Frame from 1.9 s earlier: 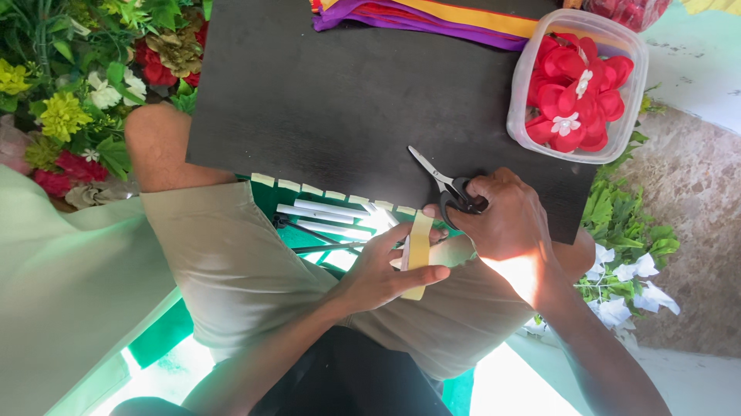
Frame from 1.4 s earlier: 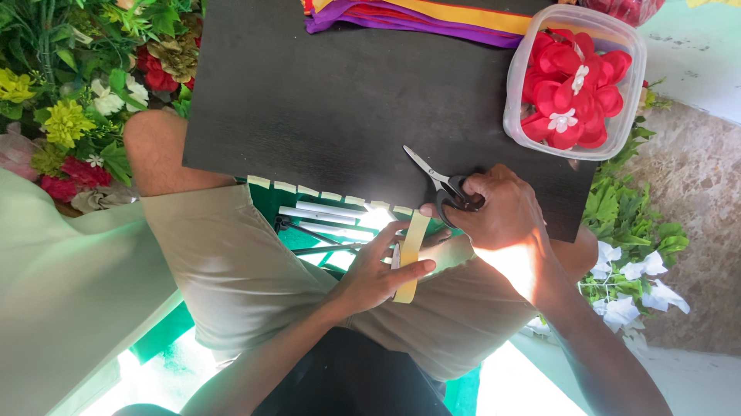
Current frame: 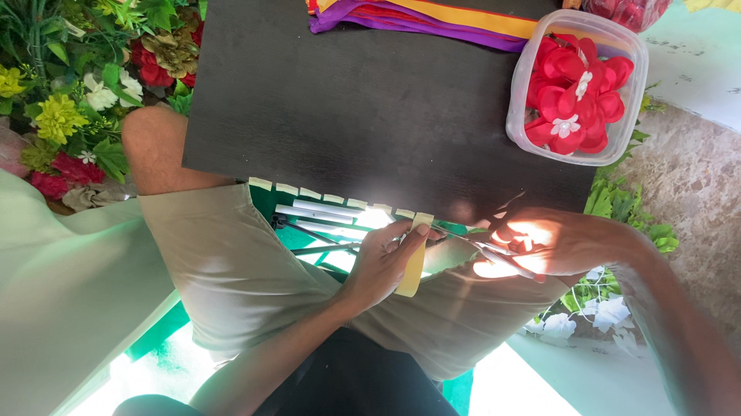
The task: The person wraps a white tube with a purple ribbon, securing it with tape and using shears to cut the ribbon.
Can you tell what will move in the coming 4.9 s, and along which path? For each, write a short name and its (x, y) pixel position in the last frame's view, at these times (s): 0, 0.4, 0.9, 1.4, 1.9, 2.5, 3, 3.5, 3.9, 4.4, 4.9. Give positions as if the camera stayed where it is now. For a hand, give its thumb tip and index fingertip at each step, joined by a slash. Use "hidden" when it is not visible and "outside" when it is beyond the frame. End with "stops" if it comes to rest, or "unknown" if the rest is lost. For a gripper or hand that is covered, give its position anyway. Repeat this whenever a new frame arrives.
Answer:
black-handled scissors: (472, 242) (473, 240) (465, 236) (466, 253) (538, 211) (531, 198) (530, 198) (535, 202) stops
roll of yellowish tape: (410, 261) (410, 261) (409, 263) (400, 287) (261, 219) (238, 56) (213, 76) stops
left hand: (425, 227)/(440, 239) (426, 228)/(441, 236) (426, 227)/(440, 239) (422, 252)/(430, 271) (284, 192)/(295, 167) (280, 47)/outside outside outside outside outside outside
right hand: (506, 252)/(493, 243) (480, 265)/(521, 257) (480, 252)/(514, 268) (467, 276)/(518, 271) (534, 226)/(577, 239) (524, 219)/(544, 219) (525, 221)/(542, 221) (526, 255)/(543, 251) (501, 257)/(515, 251) (474, 261)/(485, 255) (442, 258)/(454, 251)

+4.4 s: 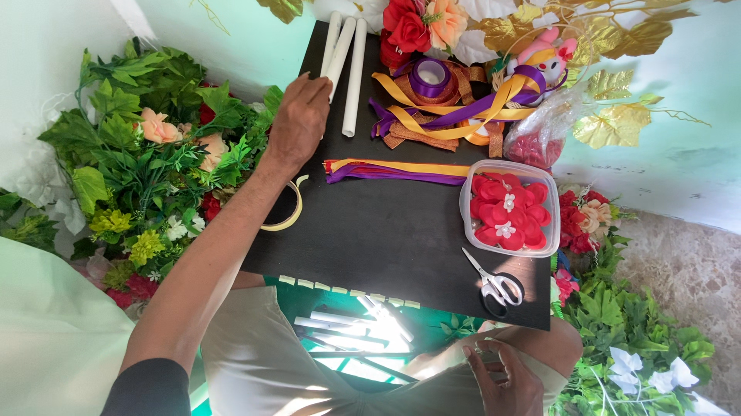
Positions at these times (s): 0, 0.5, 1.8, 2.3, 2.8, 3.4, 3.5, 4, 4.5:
white tube: (329, 52) (288, 78) (222, 90) (192, 131) (196, 130) (195, 131) (193, 130) (189, 128) (202, 134)
purple ribbon strip: (398, 176) (398, 176) (398, 176) (398, 176) (398, 176) (417, 171) (415, 170) (346, 120) (341, 83)
left hand: (331, 97)/(332, 84) (273, 122)/(269, 111) (282, 72)/(313, 106) (270, 103)/(299, 130) (286, 103)/(314, 132) (287, 102)/(314, 132) (285, 100)/(314, 130) (279, 98)/(312, 126) (288, 102)/(323, 124)
right hand: (469, 351)/(480, 346) (433, 343)/(445, 337) (351, 193)/(354, 185) (353, 164)/(348, 151) (351, 180)/(347, 167) (338, 178)/(340, 170) (337, 172)/(341, 166) (320, 120)/(321, 121) (337, 29)/(337, 56)

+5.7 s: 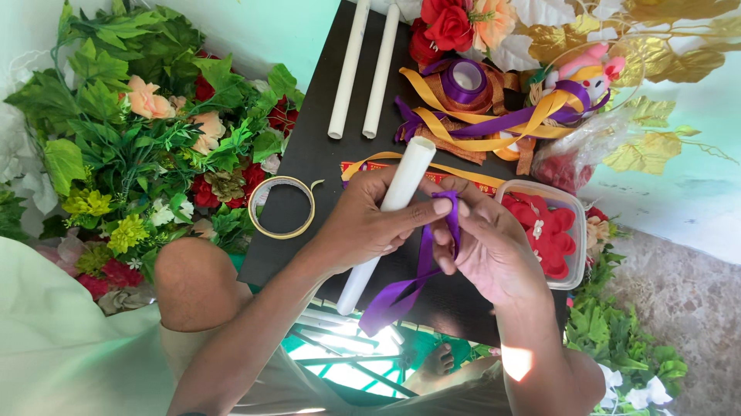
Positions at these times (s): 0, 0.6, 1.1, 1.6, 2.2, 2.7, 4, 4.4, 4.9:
white tube: (384, 225) (390, 230) (388, 230) (337, 176) (180, 138) (393, 232) (417, 226) stops
purple ribbon strip: (424, 266) (429, 250) (430, 246) (443, 220) (351, 181) (409, 270) (416, 278) stops
left hand: (443, 207)/(443, 195) (449, 202)/(447, 203) (467, 214)/(461, 200) (384, 144)/(383, 150) (173, 57)/(169, 73) (458, 217)/(450, 218) (462, 192)/(457, 218) (464, 185)/(453, 224) (465, 193)/(453, 232)
right hand: (459, 216)/(437, 189) (452, 221)/(457, 212) (465, 215)/(472, 203) (447, 245)/(439, 243) (498, 274)/(483, 254) (455, 226)/(458, 215) (462, 204)/(461, 207) (463, 206)/(464, 206) (473, 205)/(478, 193)

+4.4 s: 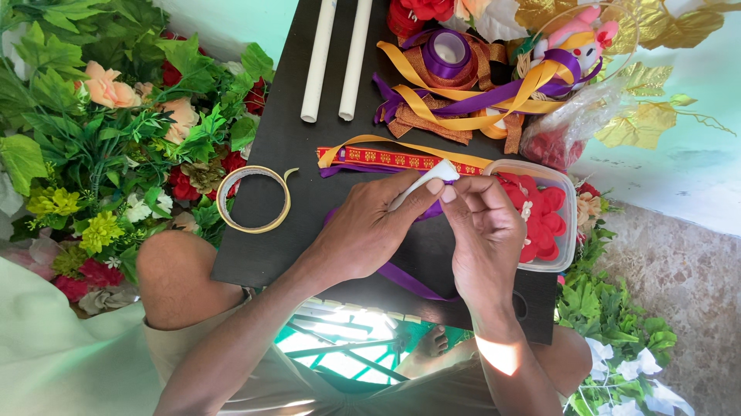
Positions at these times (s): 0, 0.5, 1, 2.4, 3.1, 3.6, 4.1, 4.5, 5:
white tube: (391, 210) (394, 213) (381, 190) (363, 232) (359, 228) stops
small piece of tape: (412, 319) (412, 319) (412, 319) (455, 206) (447, 199) (446, 197) (443, 194) (443, 190) (441, 188)
left hand: (440, 169)/(433, 211) (441, 177)/(432, 219) (421, 172)/(396, 208) (444, 210)/(410, 241) (439, 203)/(398, 229) (439, 201)/(400, 231) (434, 203)/(407, 232) (434, 202)/(397, 230) (433, 200)/(410, 229)
right hand: (445, 191)/(446, 190) (455, 189)/(460, 176) (473, 270)/(470, 273) (466, 217)/(463, 215) (456, 209)/(458, 208) (447, 210)/(451, 207) (446, 210)/(452, 204) (446, 208)/(465, 195) (445, 203)/(433, 178)

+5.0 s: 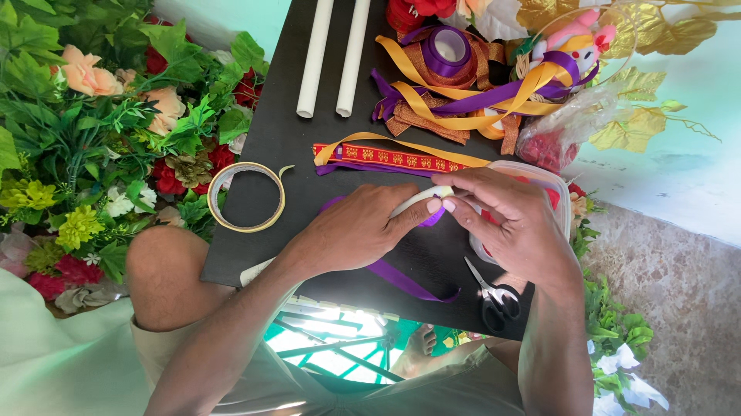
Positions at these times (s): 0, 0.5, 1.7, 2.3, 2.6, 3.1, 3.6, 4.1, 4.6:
white tube: (355, 231) (367, 230) (377, 234) (380, 236) (381, 241) (380, 243) (381, 230) (383, 232) (382, 241)
purple ribbon strip: (386, 270) (390, 273) (410, 239) (421, 236) (425, 243) (433, 249) (422, 241) (424, 247) (430, 257)
left hand: (437, 202)/(412, 231) (445, 206)/(407, 233) (423, 151)/(412, 214) (416, 145)/(409, 212) (416, 144)/(407, 212) (429, 149)/(428, 224) (421, 152)/(415, 216) (412, 147)/(410, 213) (417, 146)/(404, 220)
right hand: (448, 205)/(436, 179) (455, 210)/(444, 175) (418, 188)/(424, 191) (424, 188)/(426, 195) (427, 187)/(426, 194) (430, 186)/(420, 186) (431, 185)/(430, 189) (432, 186)/(430, 199) (431, 191)/(421, 190)

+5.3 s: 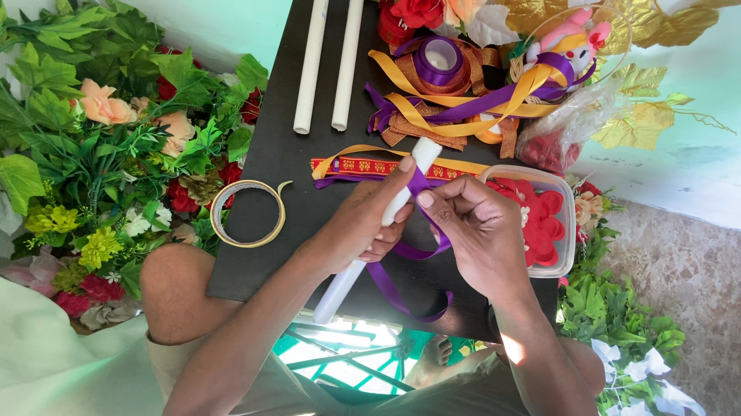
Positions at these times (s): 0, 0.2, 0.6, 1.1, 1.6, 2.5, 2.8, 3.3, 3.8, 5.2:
white tube: (375, 231) (375, 231) (376, 234) (374, 243) (383, 241) (385, 227) (385, 229) (384, 234) (387, 233) (391, 220)
purple ribbon strip: (415, 254) (412, 254) (413, 249) (419, 254) (424, 268) (417, 258) (420, 258) (424, 260) (428, 266) (426, 252)
small piece of tape: hidden hidden hidden hidden (450, 157) (436, 137) (436, 138) (435, 144) (437, 142) hidden
left hand: (407, 158)/(402, 221) (397, 152)/(399, 216) (398, 150)/(396, 215) (398, 156)/(391, 221) (414, 162)/(427, 236) (403, 154)/(403, 218) (401, 153)/(400, 218) (402, 156)/(396, 222) (406, 157)/(407, 227) (403, 156)/(401, 219)
right hand: (427, 198)/(425, 203) (420, 196)/(419, 207) (419, 198)/(418, 209) (417, 200)/(418, 209) (421, 200)/(414, 193) (420, 196)/(416, 205) (420, 195)/(418, 205) (422, 199)/(419, 203) (421, 196)/(413, 189) (424, 195)/(420, 201)

